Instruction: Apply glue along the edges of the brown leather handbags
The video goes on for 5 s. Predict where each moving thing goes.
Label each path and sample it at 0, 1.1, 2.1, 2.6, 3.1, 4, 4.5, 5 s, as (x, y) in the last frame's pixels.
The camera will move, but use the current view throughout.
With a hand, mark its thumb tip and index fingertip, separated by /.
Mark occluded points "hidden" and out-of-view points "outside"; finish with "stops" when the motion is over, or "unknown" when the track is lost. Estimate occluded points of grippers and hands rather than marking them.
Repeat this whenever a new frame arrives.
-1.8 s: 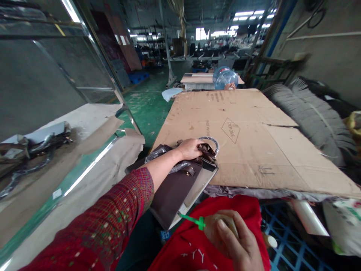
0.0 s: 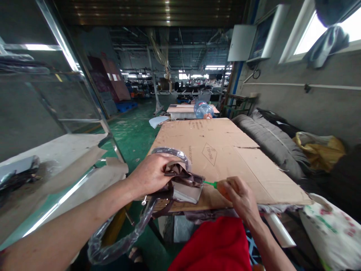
brown leather handbag: (172, 188) (173, 196) (166, 200) (165, 203) (164, 206) (161, 207) (160, 207) (162, 205)
glue bottle with green nozzle: (227, 188) (225, 202) (227, 201) (225, 207) (221, 214) (217, 210) (216, 212) (210, 231)
left hand: (181, 173)/(186, 175) (163, 196)/(176, 196) (151, 203)/(158, 194) unknown
right hand: (225, 184)/(225, 186) (224, 194)/(222, 195) (225, 199)/(223, 200) (226, 202)/(224, 203) (220, 204)/(220, 211) (217, 207)/(215, 208) (217, 210)/(215, 211) (211, 219)/(209, 224)

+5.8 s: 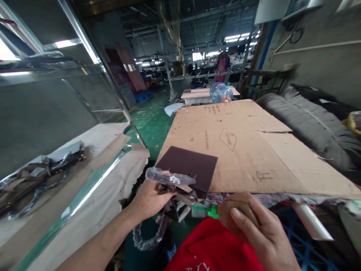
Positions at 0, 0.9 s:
left hand: (177, 189)/(175, 182) (180, 192)/(181, 196)
right hand: (234, 212)/(235, 219) (230, 224)/(225, 215)

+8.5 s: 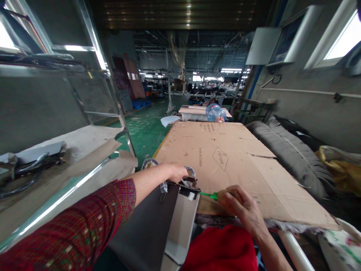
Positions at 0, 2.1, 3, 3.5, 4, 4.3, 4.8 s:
brown leather handbag: (159, 222) (160, 231) (163, 230) (160, 232) (164, 230) (164, 231) (164, 235)
glue bottle with green nozzle: (228, 200) (225, 227) (223, 242) (225, 217) (223, 254) (220, 260) (224, 268)
right hand: (226, 195)/(225, 198) (228, 233)/(223, 228) (226, 249)/(218, 243) (227, 217)/(225, 212) (225, 261)/(217, 256) (220, 266)/(215, 263) (220, 260)/(219, 267)

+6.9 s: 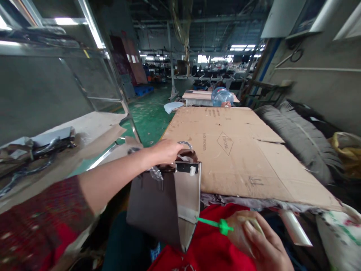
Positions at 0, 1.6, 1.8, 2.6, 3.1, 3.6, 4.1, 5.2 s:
brown leather handbag: (166, 202) (185, 173) (185, 175) (182, 181) (180, 181) (178, 183) stops
glue bottle with green nozzle: (245, 232) (238, 192) (240, 186) (236, 192) (235, 190) (231, 197) (233, 198) (230, 198)
right hand: (245, 224)/(237, 219) (237, 183)/(235, 186) (239, 181)/(237, 184) (235, 186)/(233, 189) (233, 187)/(230, 189) (232, 189)/(230, 195) (232, 191)/(230, 198) (230, 192)/(228, 197)

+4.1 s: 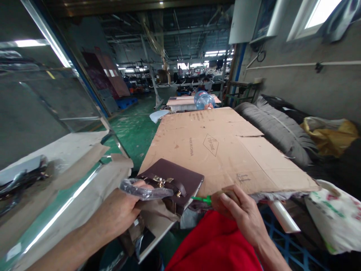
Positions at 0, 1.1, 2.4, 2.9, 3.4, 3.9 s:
glue bottle with green nozzle: (222, 201) (219, 202) (211, 229) (207, 247) (209, 246) (210, 245)
left hand: (137, 202)/(156, 195) (135, 203)/(154, 198) (143, 200)/(158, 194) (147, 205)/(161, 197) (149, 207)/(161, 201) (147, 208)/(159, 203)
right hand: (220, 195)/(220, 201) (218, 196)/(217, 202) (213, 227)/(208, 225) (210, 245)/(204, 239) unknown

